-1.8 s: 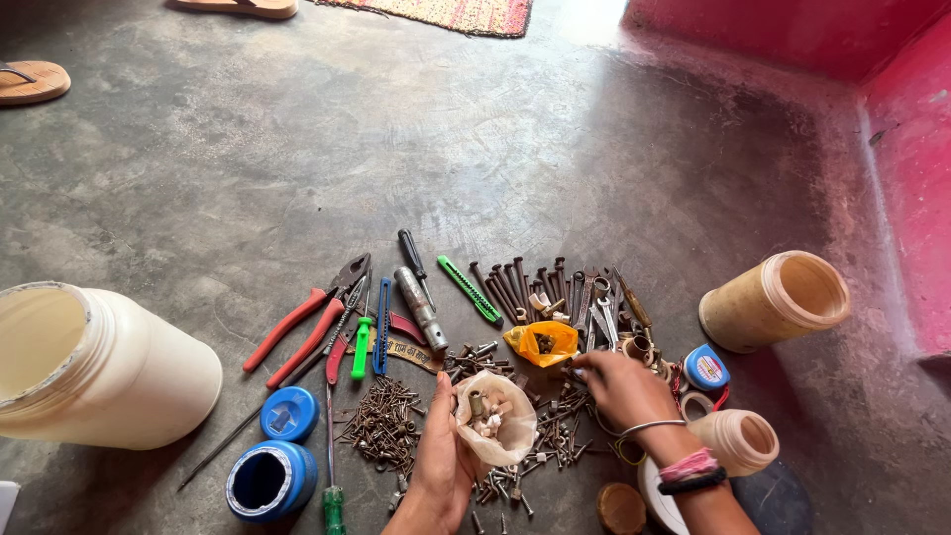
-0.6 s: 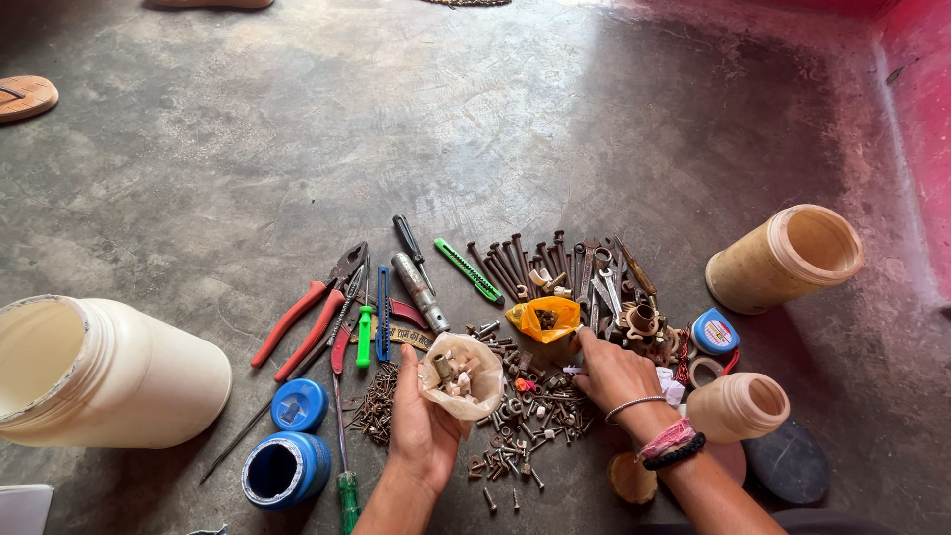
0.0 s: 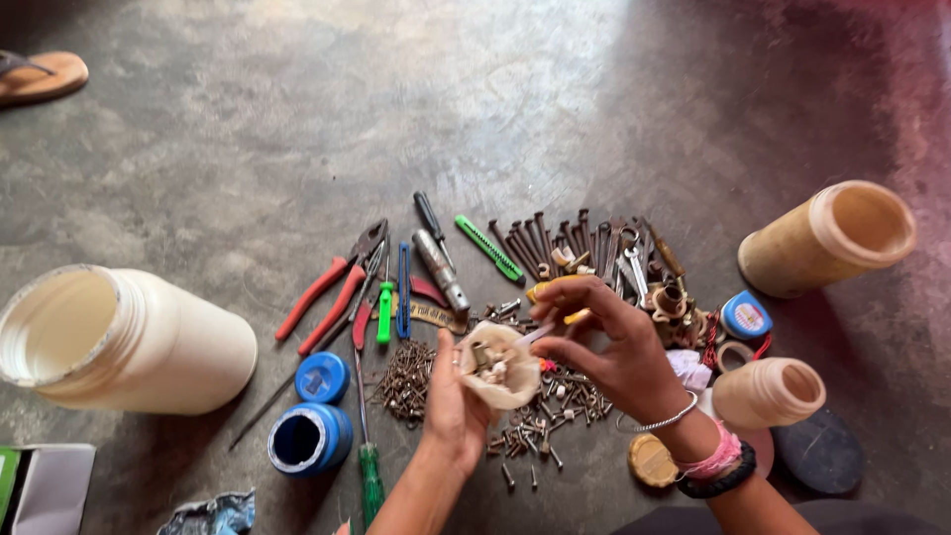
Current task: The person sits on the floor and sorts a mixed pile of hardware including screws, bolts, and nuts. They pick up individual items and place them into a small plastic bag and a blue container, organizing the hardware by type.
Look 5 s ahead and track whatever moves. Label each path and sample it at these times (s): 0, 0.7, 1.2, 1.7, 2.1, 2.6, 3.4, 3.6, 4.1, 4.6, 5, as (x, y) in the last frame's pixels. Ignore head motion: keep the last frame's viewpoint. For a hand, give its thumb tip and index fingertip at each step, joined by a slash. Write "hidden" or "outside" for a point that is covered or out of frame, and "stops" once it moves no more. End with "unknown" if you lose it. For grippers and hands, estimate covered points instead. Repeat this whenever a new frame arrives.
small translucent plastic bag: (499, 366) (461, 345) (478, 356) (482, 354) (489, 354) (471, 339) (493, 353) (496, 355) (517, 367) (521, 347) (737, 360)
white plastic wall plug: (535, 334) (459, 350) (476, 360) (480, 361) (487, 361) (471, 346) (491, 361) hidden hidden hidden hidden
white plastic wall plug: hidden (509, 368) (529, 308) (477, 352) (483, 352) (464, 341) (485, 355) (486, 357) (506, 365) hidden hidden
small orange plastic piece: (540, 362) (540, 362) (540, 362) (540, 362) (540, 362) (519, 351) (487, 334) (488, 334) (518, 347) hidden hidden
small pink plastic piece: (548, 364) (548, 364) (548, 364) (548, 364) (549, 361) (541, 352) (520, 329) (509, 355) (521, 375) hidden hidden
left hand: (439, 331)/(500, 330) (403, 322)/(453, 317) (421, 328)/(476, 326) (425, 327)/(477, 327) (430, 325)/(484, 323) (410, 318)/(464, 312) (436, 326)/(491, 323) (437, 325)/(489, 324) (471, 322)/(500, 334) (480, 329)/(491, 323) (493, 362)/(495, 353)
right hand: (543, 344)/(547, 305) (519, 371)/(530, 358) (544, 322)/(541, 306) (649, 269)/(645, 238) (554, 365)/(540, 348) (578, 306)/(581, 289) (510, 350)/(508, 309) (520, 338)/(517, 302) (526, 331)/(527, 315) (547, 344)/(546, 323) (776, 334)/(772, 308)

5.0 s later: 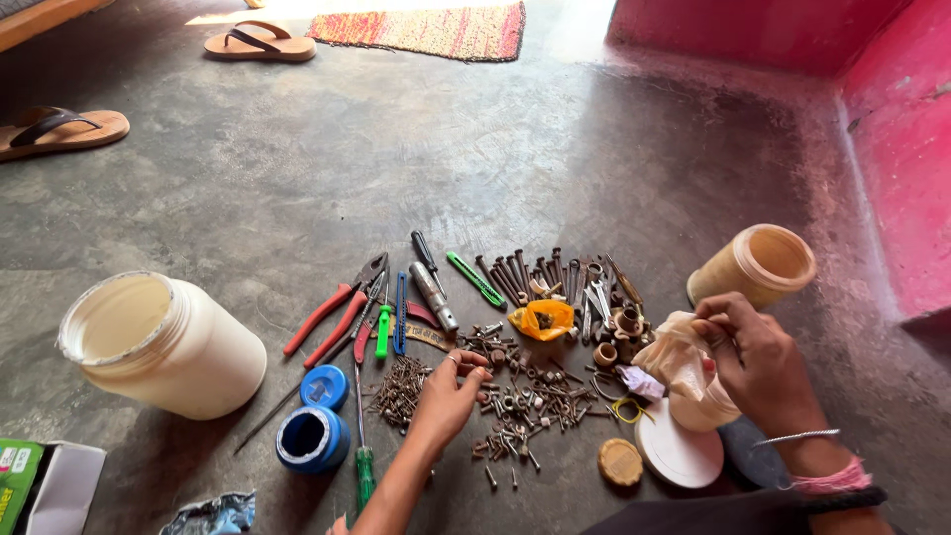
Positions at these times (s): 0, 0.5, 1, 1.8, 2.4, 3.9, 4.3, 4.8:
small translucent plastic bag: (676, 354) (657, 371) (657, 363) (649, 364) (567, 426) (590, 447) stops
small blue plastic jar: (312, 440) (312, 440) (312, 440) (312, 440) hidden (337, 434) (341, 392) (348, 366)
bunch of loose metal bolts: (507, 444) (514, 450) (521, 457) (506, 448) (492, 441) (492, 441) (492, 441) (464, 428)
left hand: (480, 367)/(483, 362) (564, 481)/(573, 439) (512, 426)/(509, 407) (520, 442)/(534, 431) (417, 411)/(413, 398) (349, 455)/(310, 385) (354, 432)/(314, 363) (359, 401)/(312, 337)
right hand: (700, 328)/(696, 308) (668, 346)/(668, 335) (668, 341)/(666, 329) (656, 340)/(658, 330) (581, 434)/(579, 423) (524, 490)/(490, 467) (539, 442)/(540, 438) (488, 465)/(464, 429)

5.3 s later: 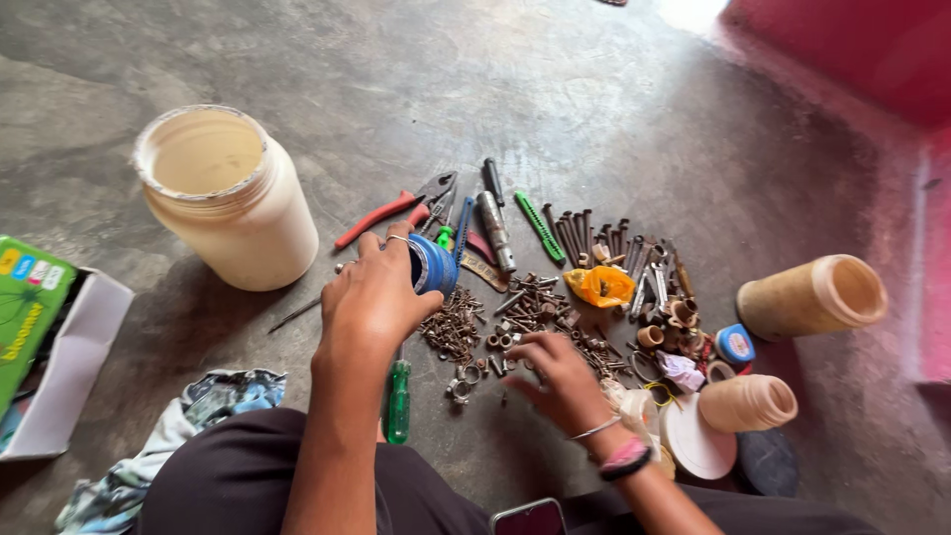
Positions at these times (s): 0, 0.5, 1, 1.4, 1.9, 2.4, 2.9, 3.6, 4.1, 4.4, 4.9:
small blue plastic jar: (428, 267) (433, 267) (436, 270) (440, 270) (446, 271) (443, 270) (450, 283) (515, 347) (521, 350) (522, 358) (519, 362)
bunch of loose metal bolts: (502, 364) hidden hidden hidden hidden hidden (554, 373) stops
metal hose clamps: (464, 382) (510, 361) (533, 358) (561, 355) (561, 355) (561, 355) (561, 355) (576, 370) (549, 353) stops
left hand: (439, 303)/(403, 219) (442, 302)/(409, 218) (446, 306)/(407, 228) (451, 302)/(411, 224) (455, 303)/(413, 224) (455, 303)/(414, 228) (458, 316)/(422, 239) (520, 377)/(502, 303) (525, 381)/(506, 309) (527, 393)/(513, 321) (525, 399)/(516, 323)
right hand: (509, 381)/(510, 356) (503, 375)/(516, 352) (508, 369)/(518, 362) (509, 405)/(521, 390) (508, 354)/(503, 328) (530, 338)/(532, 322) (567, 367)/(573, 336) (576, 393)/(564, 366) (568, 394)/(561, 373) stops

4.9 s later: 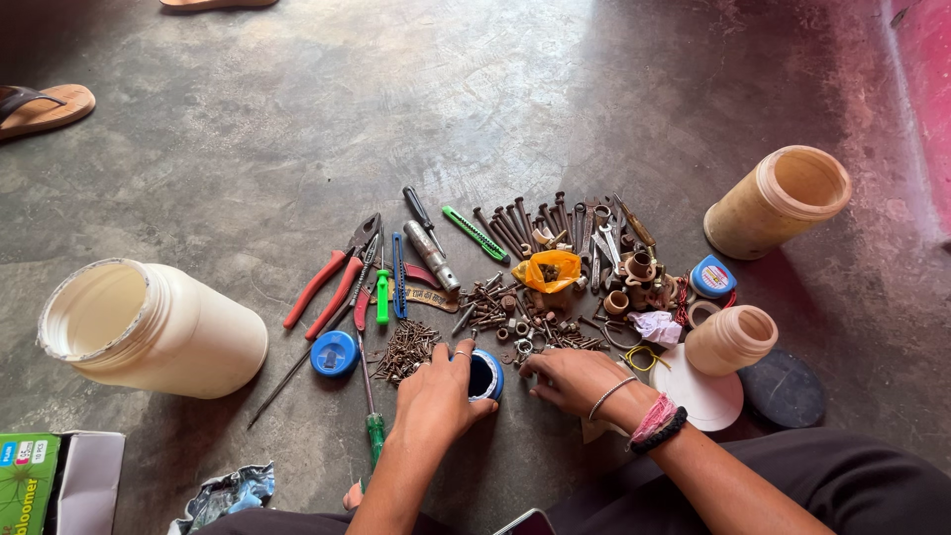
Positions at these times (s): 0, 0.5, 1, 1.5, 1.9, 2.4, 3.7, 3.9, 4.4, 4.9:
small blue plastic jar: (478, 377) (480, 382) (485, 385) (485, 385) (485, 385) (484, 383) (500, 394) (491, 401) stops
left hand: (495, 411)/(466, 340) (492, 419)/(465, 344) (417, 375)/(409, 339) (441, 396)/(442, 382) (439, 402)/(443, 393) (416, 368)/(408, 365) (436, 391)/(433, 383) (429, 382)/(433, 377) (423, 373)/(427, 371) (427, 364)/(425, 358)
right hand: (536, 391)/(528, 373) (570, 337)/(558, 328) (564, 345)/(555, 332) (534, 362)/(535, 348) (529, 367)/(527, 353) (497, 382)/(496, 352) (508, 376)/(507, 358) (508, 380)/(505, 361) (506, 380)/(504, 361) (496, 384)/(497, 368)

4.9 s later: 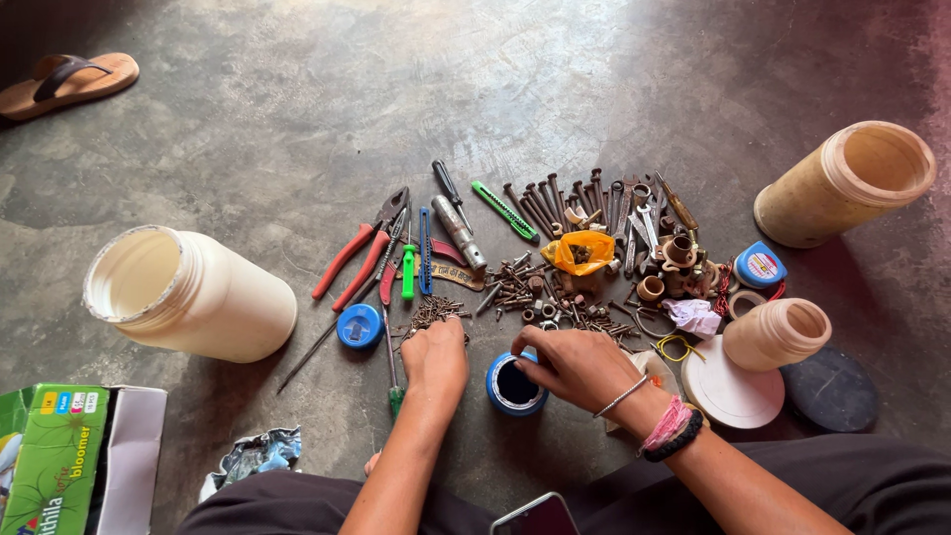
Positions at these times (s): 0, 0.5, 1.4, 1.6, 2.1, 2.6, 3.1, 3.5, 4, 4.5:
left hand: (453, 339)/(452, 333) (478, 322)/(467, 302) (486, 302)/(476, 308) (483, 298)/(475, 302) (501, 300)/(483, 287) (502, 296)/(480, 289) (502, 309)/(486, 288) (499, 314)/(496, 291) (510, 300)/(495, 286) (513, 286)/(499, 283)
right hand: (521, 365)/(523, 349) (553, 306)/(555, 298) (550, 304)/(552, 296) (557, 301)/(555, 292) (550, 333)/(549, 323) (543, 341)/(548, 336) (543, 333)/(534, 312) (538, 332)/(536, 316) (545, 303)/(537, 279) (539, 303)/(530, 285)

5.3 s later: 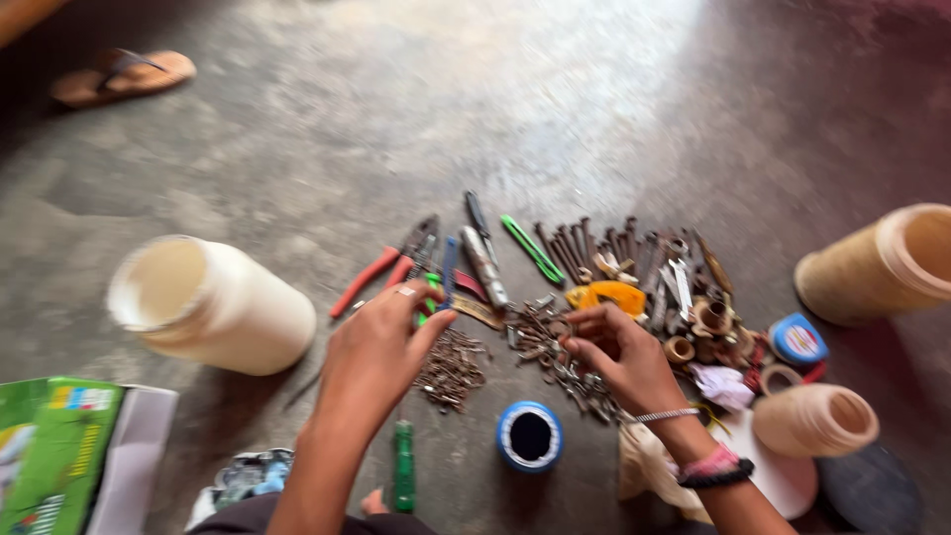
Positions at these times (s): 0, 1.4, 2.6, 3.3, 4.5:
handful of metal nuts and washers: (566, 336) (575, 367) (594, 326) (553, 354) (522, 410)
left hand: (446, 316)/(433, 303) (468, 345)/(459, 330) (492, 390)/(485, 356) (440, 347)/(429, 319) (420, 328)/(403, 304)
right hand: (574, 343)/(569, 323) (567, 373)/(571, 361) (610, 335)/(586, 318) (558, 365)/(547, 342) (525, 435)/(512, 400)

